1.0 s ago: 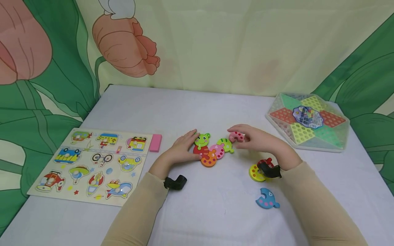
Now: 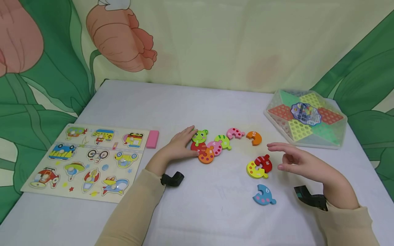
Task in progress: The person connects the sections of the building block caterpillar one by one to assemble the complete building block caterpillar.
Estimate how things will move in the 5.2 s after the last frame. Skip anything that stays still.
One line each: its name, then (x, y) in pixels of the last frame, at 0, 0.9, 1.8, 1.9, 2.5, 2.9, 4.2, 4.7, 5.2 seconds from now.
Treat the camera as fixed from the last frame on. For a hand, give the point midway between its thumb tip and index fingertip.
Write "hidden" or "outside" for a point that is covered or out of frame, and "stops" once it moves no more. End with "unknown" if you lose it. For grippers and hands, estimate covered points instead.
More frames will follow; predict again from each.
blue caterpillar block: (264, 195) (264, 195) (264, 195) (264, 195) (255, 174) (239, 156) (231, 150) stops
right hand: (276, 158) (268, 177) (263, 197) (263, 198) (256, 175) (240, 157) (233, 149) (234, 149) (254, 135)

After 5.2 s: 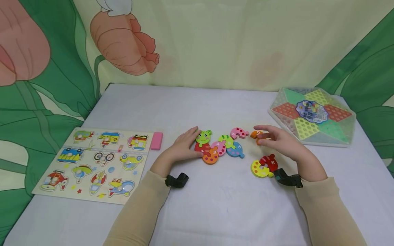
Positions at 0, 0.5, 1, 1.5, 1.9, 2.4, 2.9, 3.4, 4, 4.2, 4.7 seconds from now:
yellow caterpillar block: (259, 169) (259, 169) (259, 169) (259, 169) (259, 168) (256, 158) (257, 155) (258, 155) (253, 157) (254, 156) (251, 157)
right hand: (258, 135) (257, 139) (260, 167) (260, 170) (259, 170) (255, 159) (256, 152) (258, 155) (258, 153) (258, 150) (253, 156)

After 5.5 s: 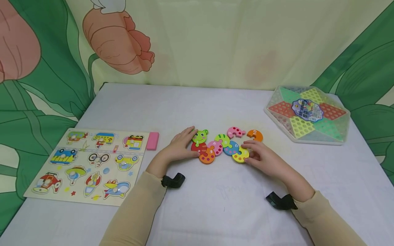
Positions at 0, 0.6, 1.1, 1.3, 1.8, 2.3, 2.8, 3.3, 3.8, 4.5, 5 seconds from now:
red striped caterpillar block: (268, 163) (268, 163) (268, 163) (268, 163) (270, 161) (265, 151) (257, 148) (251, 145) (249, 146) stops
right hand: (245, 154) (247, 156) (271, 148) (272, 162) (268, 165) (266, 155) (258, 150) (252, 147) (251, 147) (251, 147) (239, 132)

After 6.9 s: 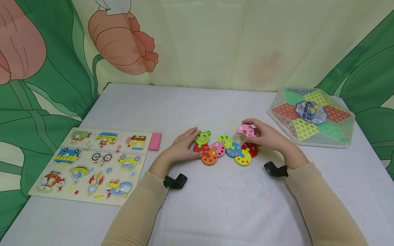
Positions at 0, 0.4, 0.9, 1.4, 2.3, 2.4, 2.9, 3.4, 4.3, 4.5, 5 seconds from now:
pink dotted caterpillar block: (246, 130) (261, 137) (264, 141) (259, 139) (257, 140) stops
right hand: (246, 130) (258, 138) (262, 144) (258, 141) (258, 141) (259, 141) (258, 141) (257, 142) (260, 139) (262, 134) (257, 130)

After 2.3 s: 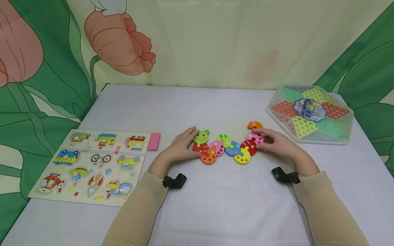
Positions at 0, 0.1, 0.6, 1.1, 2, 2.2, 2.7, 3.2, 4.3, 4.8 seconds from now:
orange caterpillar tail block: (255, 126) (255, 126) (255, 126) (255, 126) (255, 126) (255, 126) (255, 126) (256, 127) (274, 142) (269, 148)
right hand: (257, 139) (257, 139) (257, 139) (256, 141) (258, 137) (260, 132) (256, 128) (258, 129) (267, 142) (268, 147)

